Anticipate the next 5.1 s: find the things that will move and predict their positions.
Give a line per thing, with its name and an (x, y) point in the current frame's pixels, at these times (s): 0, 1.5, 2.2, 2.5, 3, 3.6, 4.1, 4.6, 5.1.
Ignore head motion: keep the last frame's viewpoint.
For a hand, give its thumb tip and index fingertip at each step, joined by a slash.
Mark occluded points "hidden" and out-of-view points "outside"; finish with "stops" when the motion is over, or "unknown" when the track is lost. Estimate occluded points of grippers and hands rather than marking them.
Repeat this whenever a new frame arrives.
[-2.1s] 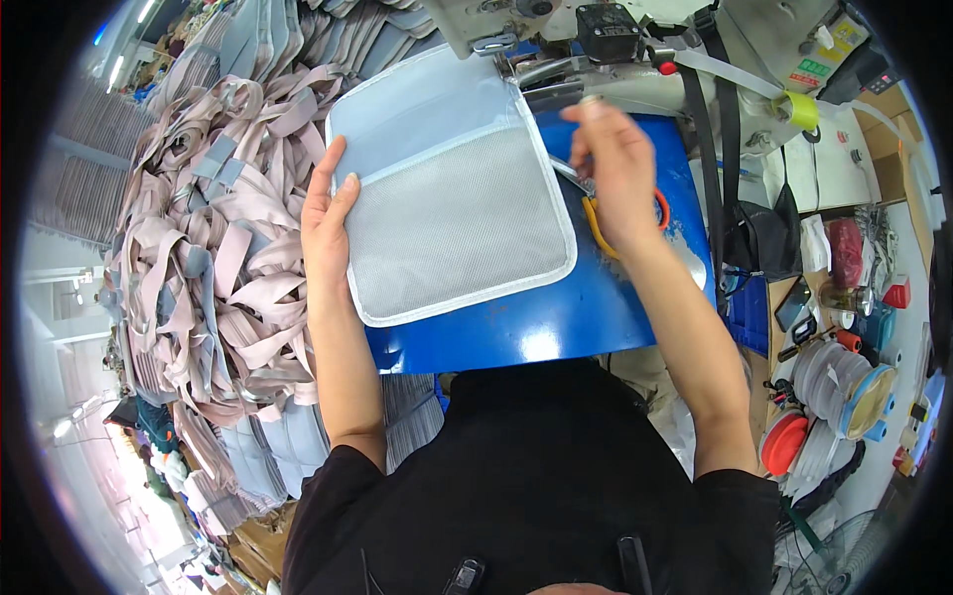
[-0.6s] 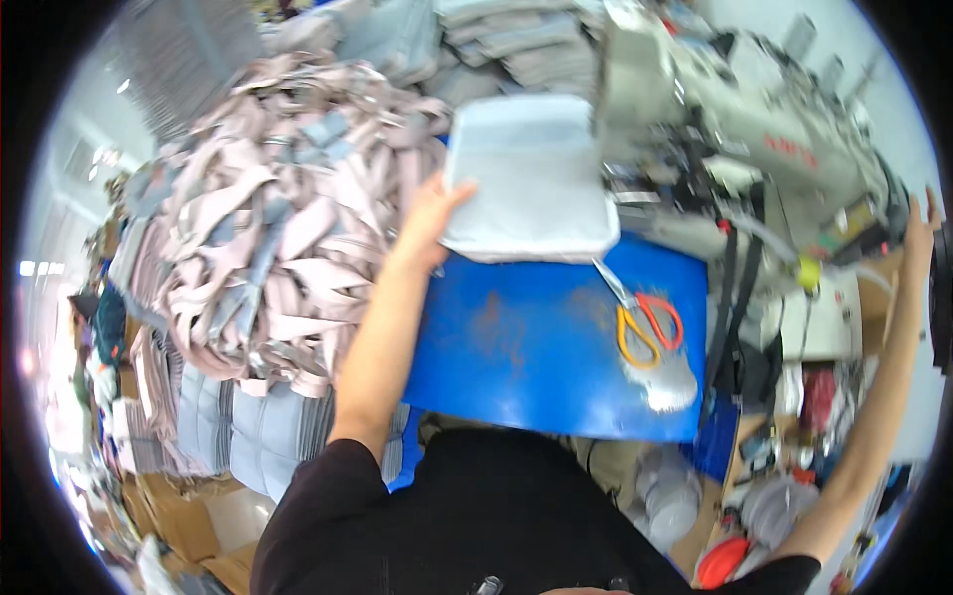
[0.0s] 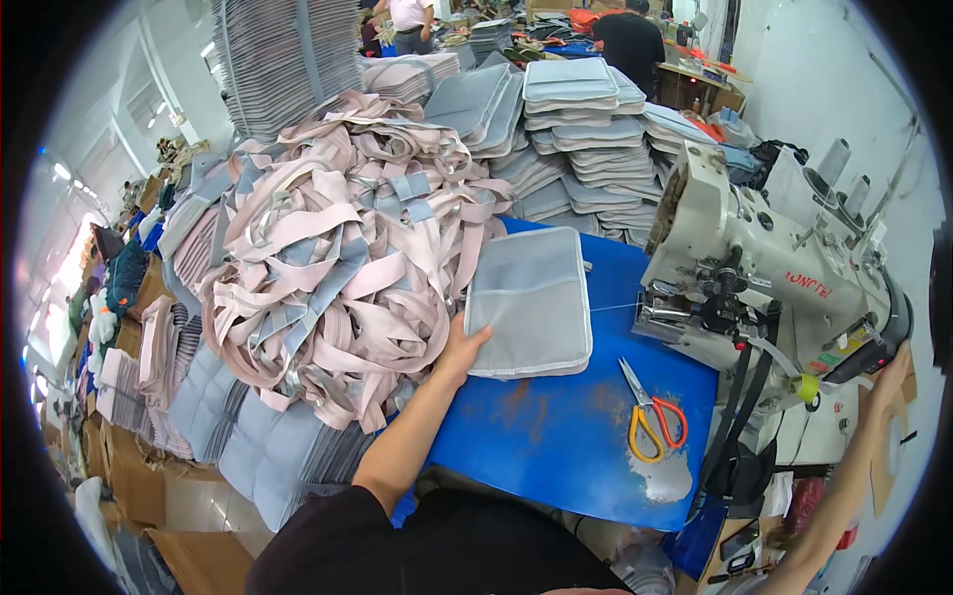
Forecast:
pink pouch panel with grey mesh side: (527, 303) (530, 434) (554, 449) (529, 436) stops
scissors with red and yellow handles: (648, 409) (653, 413) (664, 429) (676, 429) (339, 475) (295, 461) (358, 486) (407, 488) (411, 504)
blue fabric tie strip: hidden hidden hidden (261, 454) (261, 454) (271, 468) (270, 465) (321, 478) (324, 488)
left hand: (493, 330)/(485, 315) (480, 484)/(512, 463) (552, 380)/(547, 369) (496, 476)/(505, 470) (286, 439)/(270, 446) (269, 447)/(264, 445) (241, 450)/(234, 444) (368, 496)/(358, 485) (368, 499)/(377, 506)
right hand: (907, 343)/(906, 341) (664, 437)/(671, 410) (681, 448)/(687, 412) (684, 456)/(694, 409) (343, 474)/(342, 469) (296, 449)/(301, 464) (368, 504)/(358, 473) (417, 492)/(404, 475) (406, 494)/(410, 492)

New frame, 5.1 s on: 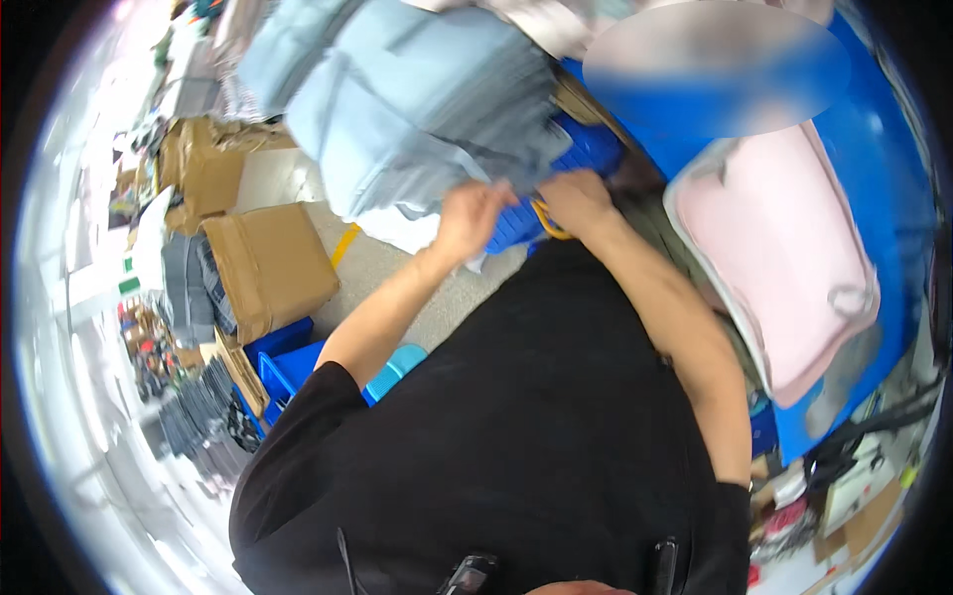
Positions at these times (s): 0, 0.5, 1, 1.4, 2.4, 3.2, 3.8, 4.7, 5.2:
pink pouch panel with grey mesh side: (777, 256) (777, 256) (777, 256) (777, 256) (777, 256) (777, 256) (777, 256) (802, 374) (841, 248)
scissors with red and yellow handles: (548, 216) (569, 252) (866, 331) (878, 309) stops
light blue fabric panel: (395, 97) (395, 97) (395, 97) (395, 97) (337, 62) (316, 109) (823, 250) (778, 255) (804, 296)
blue fabric tie strip: (439, 156) (305, 85) hidden hidden hidden hidden hidden hidden hidden
left hand: (503, 189)/(508, 203) (318, 100)/(304, 110) (293, 156)/(278, 152) (414, 106)/(386, 45) (301, 124)/(330, 70) (282, 210)/(310, 127) unknown
right hand: (548, 199)/(552, 199) (590, 280)/(584, 225) (858, 342)/(877, 337) (872, 323)/(890, 313) (869, 323)/(888, 309) (890, 359)/(908, 358) (902, 290)/(880, 241) (851, 225)/(857, 216) (857, 323)/(864, 313)

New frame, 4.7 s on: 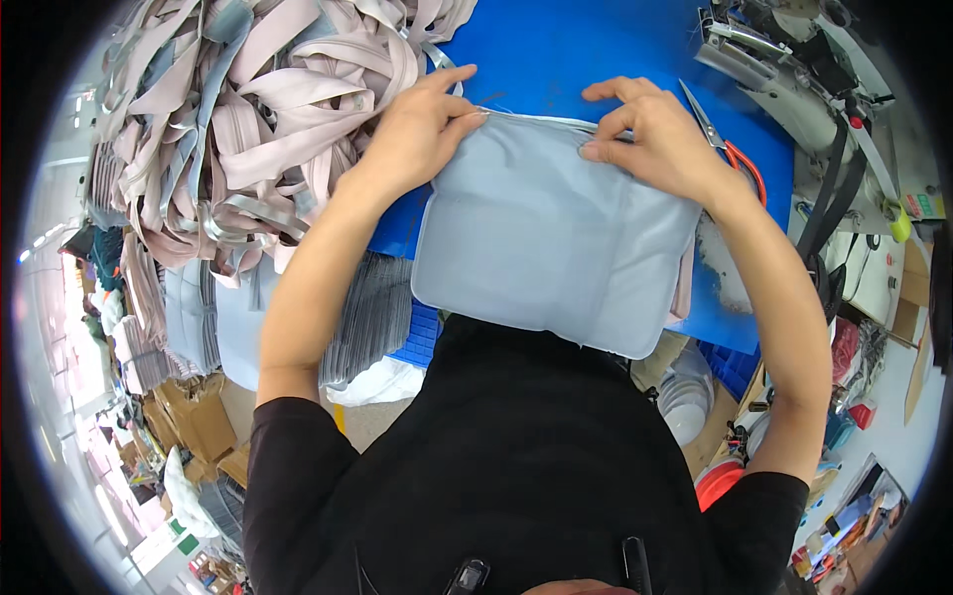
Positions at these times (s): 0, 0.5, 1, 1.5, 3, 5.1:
pink pouch panel with grey mesh side: (682, 283) (594, 174) (607, 193) (631, 182) (583, 280) (692, 79)
light blue fabric panel: (551, 235) (548, 271) (550, 281) (568, 264) (606, 105) (659, 19)
left hand: (476, 110)/(473, 98) (464, 177)/(461, 168) (482, 187)/(478, 179) (531, 179)/(519, 161) outside (699, 101)/(714, 100)
right hand: (592, 143)/(598, 126) (639, 225)/(645, 206) (655, 264)/(701, 269) (679, 242)/(719, 247) (700, 111)/(689, 114) (695, 109)/(685, 104)

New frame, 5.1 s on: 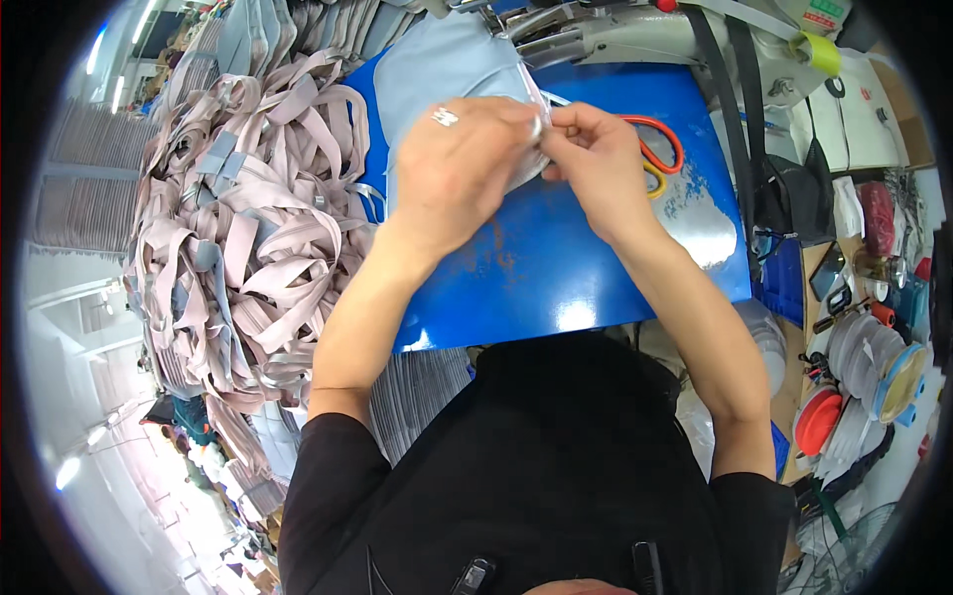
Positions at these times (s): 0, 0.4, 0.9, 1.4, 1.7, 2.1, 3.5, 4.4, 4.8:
pink pouch panel with grey mesh side: (532, 92) (509, 94) (487, 96) (502, 106) (493, 114) (409, 128) (460, 163) (486, 121) (440, 146)
light blue fabric panel: (444, 86) (411, 60) (417, 62) (411, 52) (430, 70) (408, 58) (470, 45) (398, 69) (451, 52)
left hand: (512, 131)/(513, 125) (512, 91)/(516, 86) (506, 110)/(478, 62) (439, 40)/(463, 33) (488, 128)/(457, 109) (490, 161)/(494, 154) (421, 115)/(503, 73) (476, 149)/(478, 112) (382, 76)/(470, 42)
right hand: (531, 128)/(531, 124) (513, 80)/(506, 81) (505, 55)/(507, 54) (529, 51)/(532, 58) (533, 43)/(542, 53) (507, 75)/(511, 72) (517, 88)/(509, 75) (517, 88)/(511, 83) (508, 86)/(502, 70)

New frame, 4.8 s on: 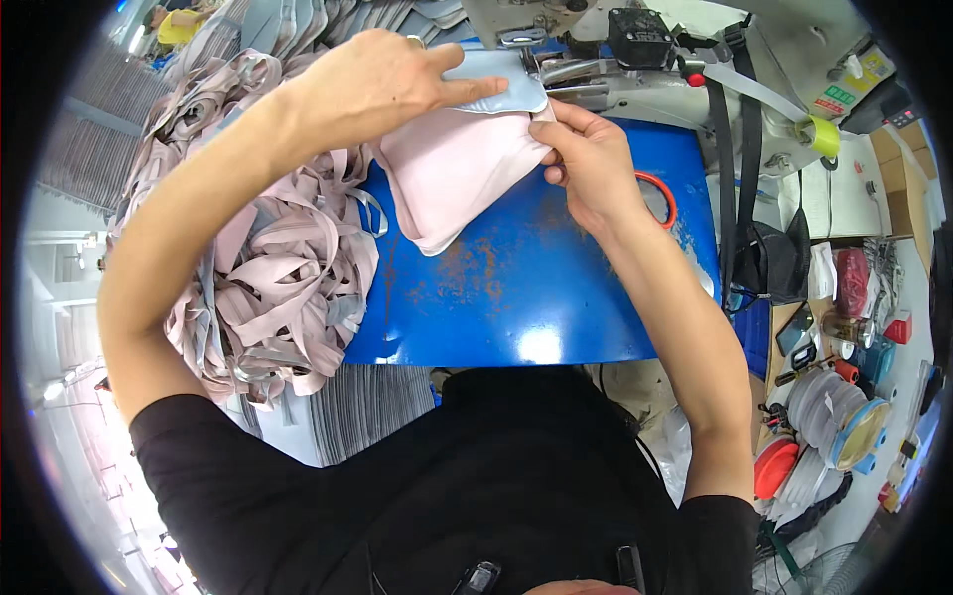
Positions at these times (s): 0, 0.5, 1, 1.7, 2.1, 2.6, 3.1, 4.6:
pink pouch panel with grey mesh side: (454, 171) (482, 187) (534, 228) (561, 211) (552, 128) (513, 136) (504, 181) hidden
light blue fabric panel: (484, 82) (478, 65) (422, 142) (452, 162) (455, 116) (453, 105) (519, 74) (478, 202)
left hand: (413, 91)/(504, 77) (452, 120)/(513, 87) (532, 133)/(538, 98) (535, 202)/(553, 190) (537, 161)/(553, 145) (507, 181)/(504, 126) (506, 140)/(556, 107) (561, 156)/(544, 117)
right hand: (529, 126)/(525, 108) (532, 110)/(526, 98) (541, 139)/(537, 114) (566, 205)/(560, 181) (547, 147)/(535, 137) (530, 97)/(531, 97) (537, 133)/(530, 111) (560, 202)/(559, 172)

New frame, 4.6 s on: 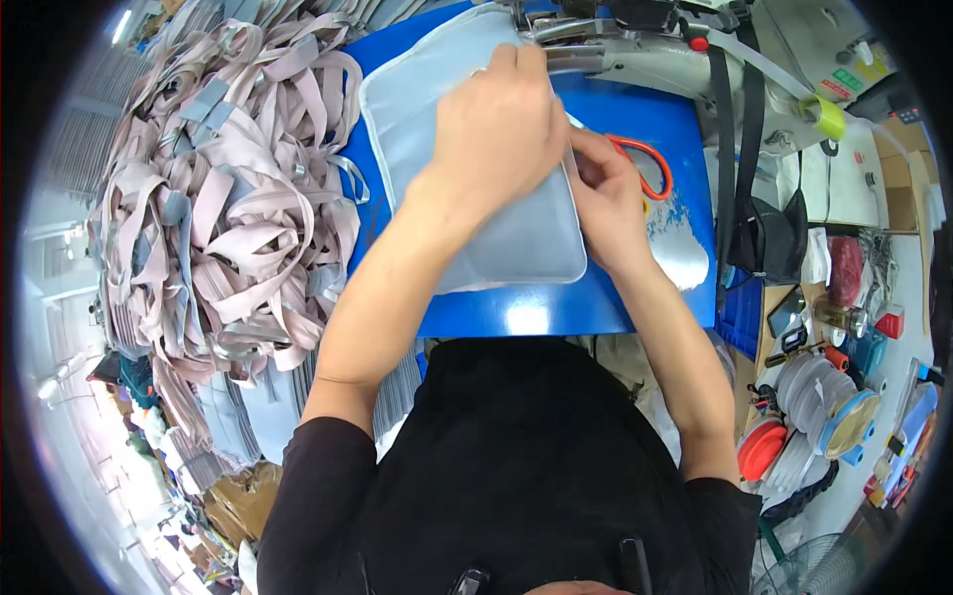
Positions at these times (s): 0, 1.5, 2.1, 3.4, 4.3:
pink pouch panel with grey mesh side: hidden (451, 109) (434, 105) (547, 174) (472, 111)
light blue fabric panel: (462, 164) (454, 41) (485, 35) (422, 127) (449, 48)
left hand: (551, 116)/(534, 75) (407, 96)/(473, 54) (427, 62)/(464, 41) (500, 180)/(537, 149) (446, 95)/(494, 38)
right hand: (549, 164)/(548, 133) (507, 63)/(514, 58) (520, 72)/(520, 61) (551, 164)/(537, 148) (509, 64)/(513, 60)

